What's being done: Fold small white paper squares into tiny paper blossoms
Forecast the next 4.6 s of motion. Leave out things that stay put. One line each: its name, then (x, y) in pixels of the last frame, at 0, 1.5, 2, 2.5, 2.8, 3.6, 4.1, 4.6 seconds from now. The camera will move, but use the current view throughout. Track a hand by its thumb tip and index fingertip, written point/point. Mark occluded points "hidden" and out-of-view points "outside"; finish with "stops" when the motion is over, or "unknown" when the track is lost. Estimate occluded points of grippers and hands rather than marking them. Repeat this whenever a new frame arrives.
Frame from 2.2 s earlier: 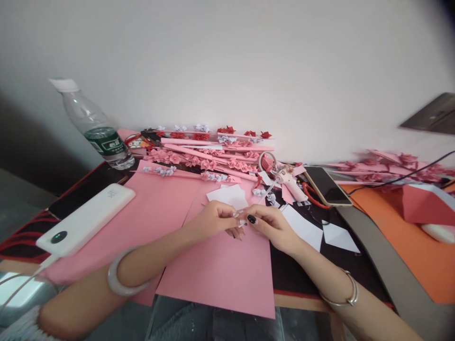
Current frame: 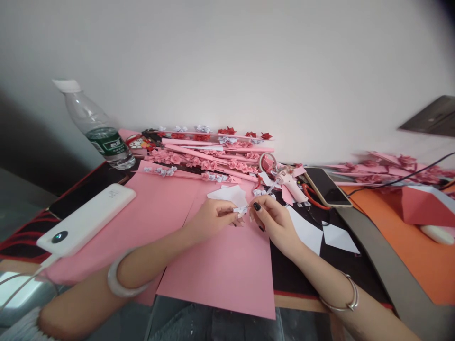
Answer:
left hand: (241, 215)/(244, 219) (236, 205)/(239, 217) (238, 213)/(240, 217) (243, 213)/(242, 218) (241, 213)/(234, 218) (243, 226)/(244, 208) (242, 229)/(247, 212) (244, 221)/(241, 218)
right hand: (258, 205)/(253, 210) (248, 210)/(249, 212) (246, 211)/(250, 215) (244, 214)/(251, 226) (250, 210)/(251, 226) (247, 217)/(248, 227) (247, 219)/(251, 234) (248, 214)/(247, 211)

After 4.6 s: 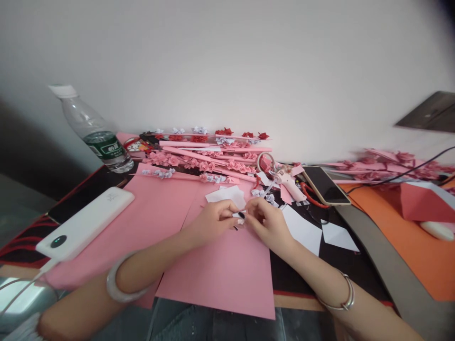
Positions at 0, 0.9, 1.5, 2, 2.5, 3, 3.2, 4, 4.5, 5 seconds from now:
small white paper blossom: (240, 218) (238, 214) (238, 213) (236, 210) (238, 213) (237, 212) (236, 210) (241, 214) (240, 217) (239, 218)
left hand: (242, 221)/(239, 218) (242, 217)/(237, 216) (241, 216)/(239, 215) (241, 212)/(240, 212) (240, 210)/(241, 214) (237, 208)/(241, 210) (241, 211)/(241, 212) (243, 218)/(243, 224) (242, 220)/(240, 228) (241, 218)/(241, 224)
right hand: (246, 214)/(245, 211) (245, 213)/(239, 209) (245, 213)/(242, 207) (246, 211)/(241, 205) (249, 211)/(239, 212) (253, 220)/(238, 212) (253, 217)/(239, 210) (252, 209)/(241, 204) (246, 213)/(237, 214) (253, 216)/(236, 215)

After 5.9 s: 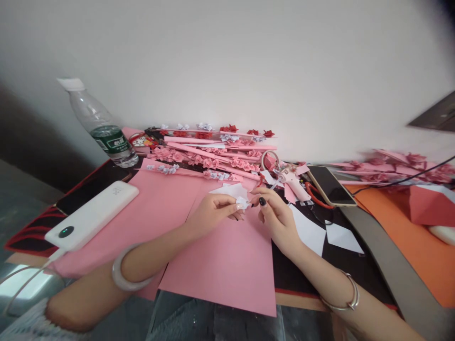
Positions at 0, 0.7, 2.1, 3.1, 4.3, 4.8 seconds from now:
small white paper blossom: (242, 203) (243, 210) (243, 212) (244, 225) (244, 219) (244, 212)
left hand: (241, 206)/(244, 211) (244, 213)/(249, 217) (247, 215)/(246, 223) (249, 230)/(247, 235) (243, 226)/(240, 225) (245, 211)/(249, 214)
right hand: (263, 201)/(253, 206) (249, 210)/(245, 206) (259, 206)/(243, 211) (247, 217)/(249, 226) (251, 216)/(253, 223) (253, 211)/(255, 222)

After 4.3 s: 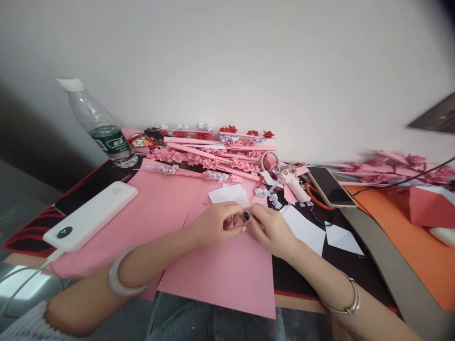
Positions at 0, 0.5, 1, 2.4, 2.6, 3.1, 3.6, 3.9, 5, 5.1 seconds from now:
left hand: (242, 227)/(239, 226) (244, 212)/(248, 215) (244, 209)/(247, 214) (243, 220)/(248, 224) (246, 223)/(248, 229) (249, 223)/(247, 229) (250, 227)/(248, 231) (248, 224)/(246, 229) (248, 218)/(246, 223) (249, 217)/(246, 224)
right hand: (250, 217)/(253, 224) (252, 211)/(254, 223) (255, 211)/(245, 207) (249, 216)/(251, 218) (250, 216)/(253, 228) (252, 213)/(249, 213) (250, 216)/(248, 226) (258, 218)/(245, 224) (247, 213)/(245, 215) (248, 212)/(246, 217)

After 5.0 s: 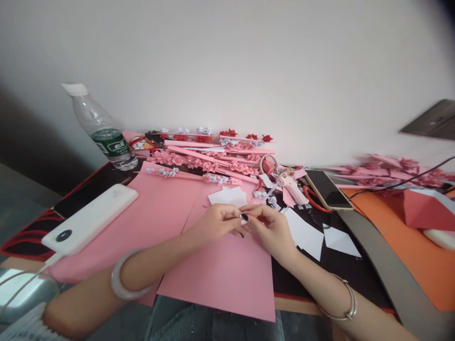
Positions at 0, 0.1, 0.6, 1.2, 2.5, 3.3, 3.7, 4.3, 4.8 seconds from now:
left hand: (248, 220)/(246, 226) (249, 220)/(246, 226) (245, 214)/(243, 220) (250, 227)/(241, 232) (238, 213)/(244, 213) (234, 219)/(242, 221) (234, 219)/(242, 219) (237, 217)/(239, 210) (236, 216)/(238, 215)
right hand: (247, 216)/(245, 218) (248, 215)/(246, 219) (250, 220)/(237, 214) (249, 219)/(249, 230) (253, 214)/(247, 218) (251, 217)/(244, 218) (249, 217)/(243, 216) (253, 215)/(244, 215) (253, 218)/(243, 219)

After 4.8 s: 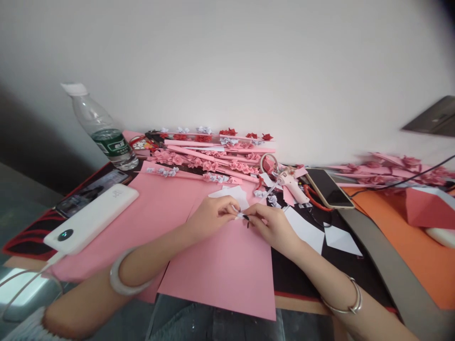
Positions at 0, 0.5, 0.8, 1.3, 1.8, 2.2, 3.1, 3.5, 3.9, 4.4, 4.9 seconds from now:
small white paper blossom: (240, 215) (241, 214) (241, 216) (241, 210) (242, 219) (242, 221) (241, 223) (241, 225) (241, 221) (241, 218) (241, 218)
left hand: (236, 215)/(238, 214) (238, 215)/(238, 213) (237, 219)/(239, 216) (235, 214)/(235, 217) (238, 226)/(237, 226) (241, 228)/(239, 230) (243, 229)/(239, 232) (243, 230)/(239, 235) (236, 223)/(239, 230) (236, 224)/(238, 227) (234, 224)/(237, 226)
right hand: (252, 216)/(243, 218) (249, 219)/(241, 213) (248, 217)/(247, 225) (254, 212)/(256, 217) (250, 221)/(249, 228) (250, 222)/(249, 231) (249, 227)/(249, 234) (251, 228)/(251, 235) (250, 226)/(253, 231) (248, 226)/(251, 231) (247, 226)/(248, 231)

